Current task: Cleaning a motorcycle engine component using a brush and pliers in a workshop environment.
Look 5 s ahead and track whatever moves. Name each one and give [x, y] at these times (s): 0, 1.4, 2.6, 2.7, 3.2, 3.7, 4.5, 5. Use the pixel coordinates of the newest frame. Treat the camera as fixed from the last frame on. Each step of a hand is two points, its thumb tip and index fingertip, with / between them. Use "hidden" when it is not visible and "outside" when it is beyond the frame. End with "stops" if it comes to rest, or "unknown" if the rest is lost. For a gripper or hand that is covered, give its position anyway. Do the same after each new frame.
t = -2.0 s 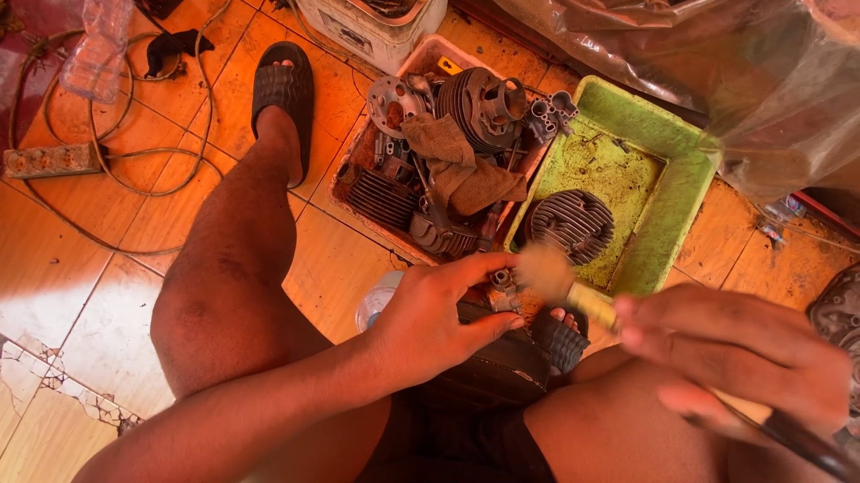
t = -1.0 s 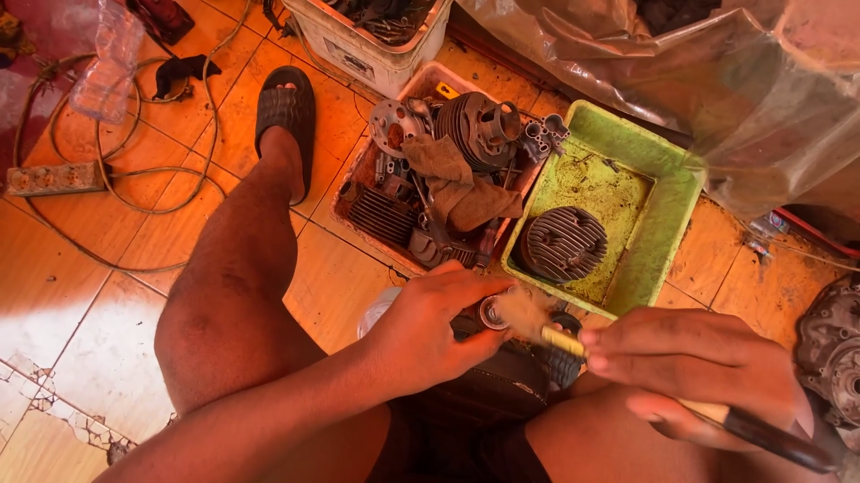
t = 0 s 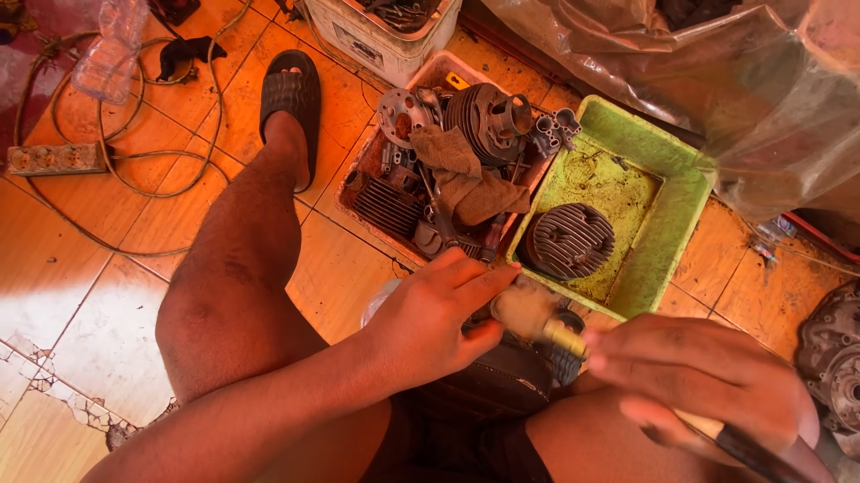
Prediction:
wooden paintbrush with black handle tip: [645, 392] [620, 380] [623, 361] [616, 372] [666, 348] [721, 445] [725, 474] [706, 398]
small metal carburetor bowl: [494, 303] [483, 303] [474, 249] [486, 249] [482, 245] [531, 290] [540, 296] [575, 198]
left hand: [494, 317]/[513, 265] [493, 316]/[503, 280] [468, 263]/[495, 252] [472, 260]/[505, 250] [465, 252]/[496, 249] [516, 289]/[554, 244] [569, 254]/[545, 311] [583, 150]/[598, 197]
right hand: [617, 413]/[593, 369] [573, 387]/[570, 350] [614, 368]/[581, 321] [595, 379]/[563, 349] [660, 356]/[621, 317] [716, 457]/[670, 404] [695, 476]/[695, 431] [682, 442]/[678, 371]

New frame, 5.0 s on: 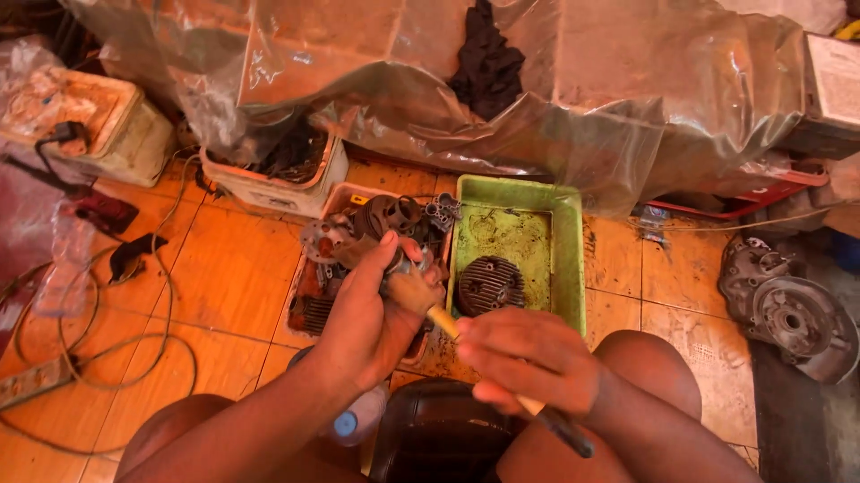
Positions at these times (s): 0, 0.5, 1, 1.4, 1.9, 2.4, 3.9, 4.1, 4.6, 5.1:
wooden paintbrush with black handle tip: [484, 362] [470, 332] [533, 319] [472, 382] [497, 375] [510, 341] [507, 337] [520, 342] [498, 357] [501, 357]
small metal carburetor bowl: [398, 268] [422, 249] [433, 262] [427, 273] [422, 284] [430, 269] stops
left hand: [390, 238]/[410, 263] [415, 220]/[440, 238] [417, 218]/[465, 247] [390, 227]/[456, 269] [390, 243]/[447, 279] [410, 239]/[454, 268] [415, 255]/[452, 271] [409, 254]/[449, 279] [414, 258]/[452, 278] [412, 261]/[463, 270]
right hand: [478, 396]/[464, 352] [451, 356]/[448, 323] [523, 338]/[515, 298] [455, 417]/[451, 371] [485, 408]/[477, 367] [494, 365]/[484, 326] [488, 363]/[483, 328] [521, 347]/[499, 325] [481, 375]/[468, 348] [485, 372]/[472, 350]

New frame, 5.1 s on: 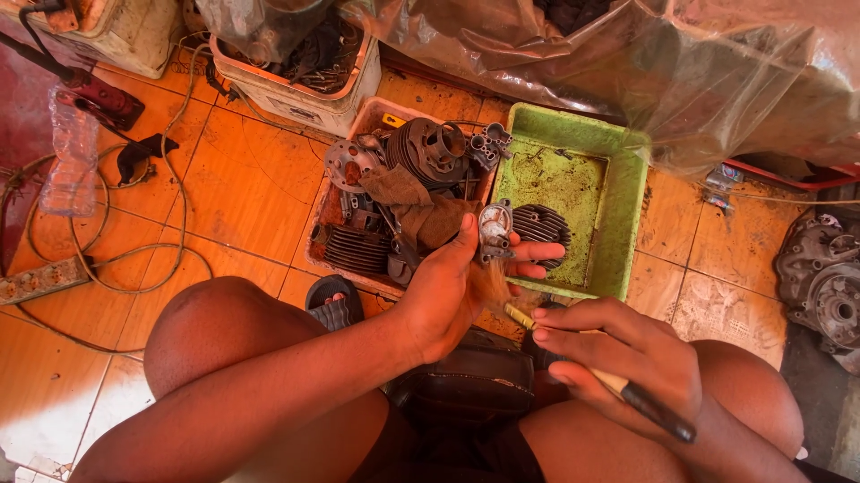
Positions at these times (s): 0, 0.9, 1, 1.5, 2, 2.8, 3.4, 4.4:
wooden paintbrush with black handle tip: [578, 357] [595, 377] [604, 348] [653, 311] [641, 343] [644, 356] [776, 452] outside
small metal carburetor bowl: [494, 231] [501, 238] [512, 245] [500, 275] [501, 294] [462, 302] [528, 330] [670, 429]
left hand: [470, 217]/[528, 234] [482, 220]/[520, 242] [499, 232]/[528, 256] [494, 235]/[513, 291] [504, 252]/[526, 299] [468, 259]/[480, 295] [546, 281]/[573, 332] [683, 384]/[718, 440]
right hand: [555, 371]/[540, 341] [584, 405]/[549, 358] [586, 370]/[567, 329] [650, 307]/[615, 294] [623, 339]/[596, 338] [613, 370]/[615, 342] [753, 459]/[737, 418] outside

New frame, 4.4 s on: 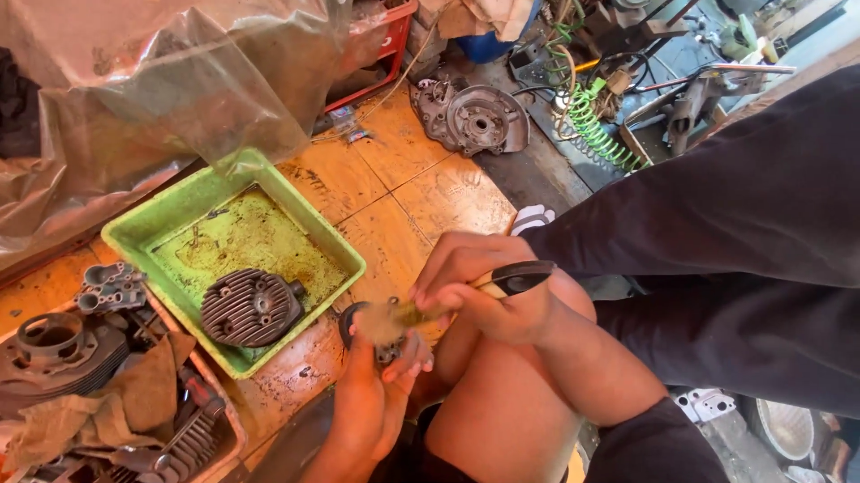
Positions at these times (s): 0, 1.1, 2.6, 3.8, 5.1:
wooden paintbrush with black handle tip: [454, 298] [101, 419] [108, 328] [248, 244] [137, 282]
small metal carburetor bowl: [388, 347] hidden [3, 474] [47, 480] outside
left hand: [364, 311]/[417, 316] [4, 477]/[83, 470] outside/[49, 451] [87, 482]/[28, 459] outside/[11, 403]
right hand: [443, 289]/[433, 316] [68, 482]/[83, 460] [73, 330]/[93, 333] [265, 214]/[261, 218] [148, 268]/[140, 259]

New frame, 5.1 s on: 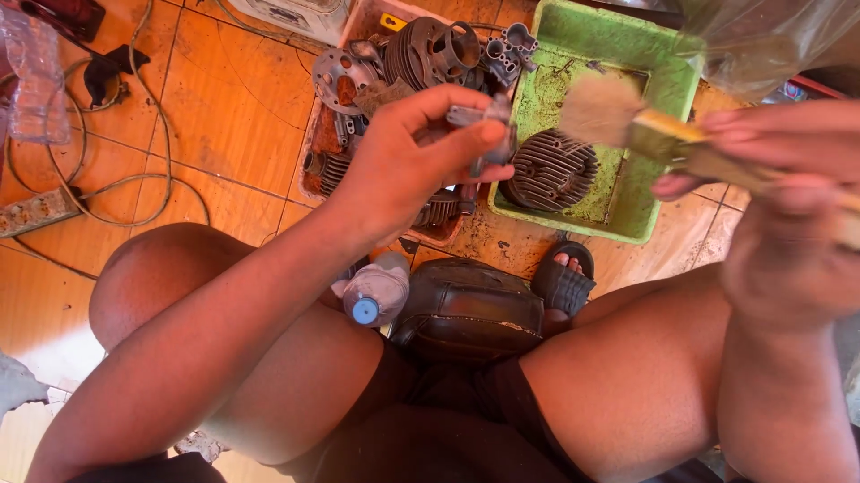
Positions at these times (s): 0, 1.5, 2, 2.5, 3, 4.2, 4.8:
wooden paintbrush with black handle tip: [732, 164] [571, 447] outside [624, 429] [567, 366] [643, 216] [605, 232]
small metal carburetor bowl: [486, 131] [471, 289] [488, 337] [496, 295] [505, 228] [486, 219] [476, 209]
left hand: [496, 137]/[503, 126] [471, 262]/[481, 289] [489, 310]/[501, 334] [504, 259]/[509, 288] [505, 200]/[517, 216] [473, 159]/[511, 213] [465, 168]/[497, 185]
right hand: [814, 187]/[744, 141] [542, 469]/[531, 417] outside [601, 440]/[589, 393] [541, 391]/[534, 339] [625, 216]/[598, 198] [574, 241]/[563, 221]

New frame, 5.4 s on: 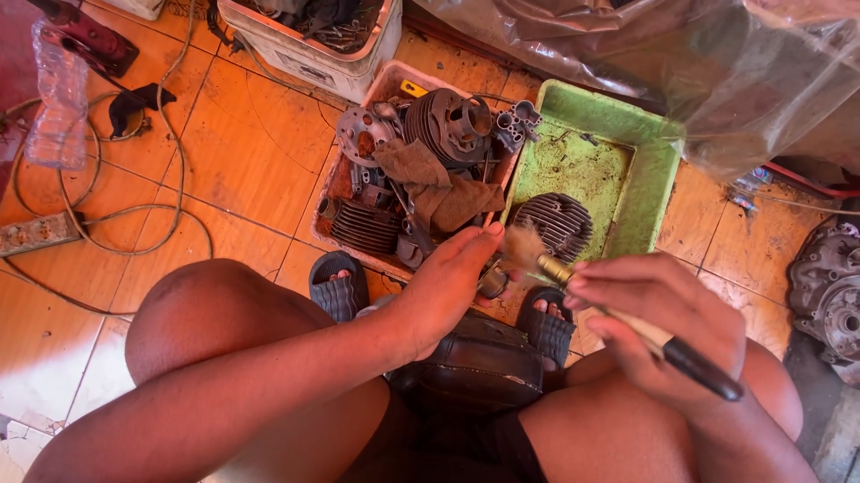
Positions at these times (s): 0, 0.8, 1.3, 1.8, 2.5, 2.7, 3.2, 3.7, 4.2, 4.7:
wooden paintbrush with black handle tip: [618, 314] [630, 412] outside [611, 417] [592, 410] [609, 398] [575, 398] [605, 396] [648, 367] [636, 347]
small metal carburetor bowl: [492, 275] [489, 303] [498, 328] [483, 297] [490, 298] [489, 298] [490, 278] [511, 260] [514, 275] [514, 282]
left hand: [491, 229]/[514, 235] [499, 227]/[515, 294] [508, 270]/[544, 331] [489, 249]/[512, 291] [505, 264]/[520, 282] [489, 262]/[514, 275] [477, 262]/[510, 264] [517, 248]/[517, 261] [509, 243]/[530, 264] [508, 251]/[533, 271]
right hand: [587, 319]/[574, 294] [626, 440]/[597, 386] outside/[542, 461] [569, 439]/[564, 388] [554, 433]/[551, 391] [578, 422]/[563, 375] [543, 419]/[537, 373] [583, 432]/[564, 373] [633, 378]/[601, 353] [614, 366]/[592, 329]

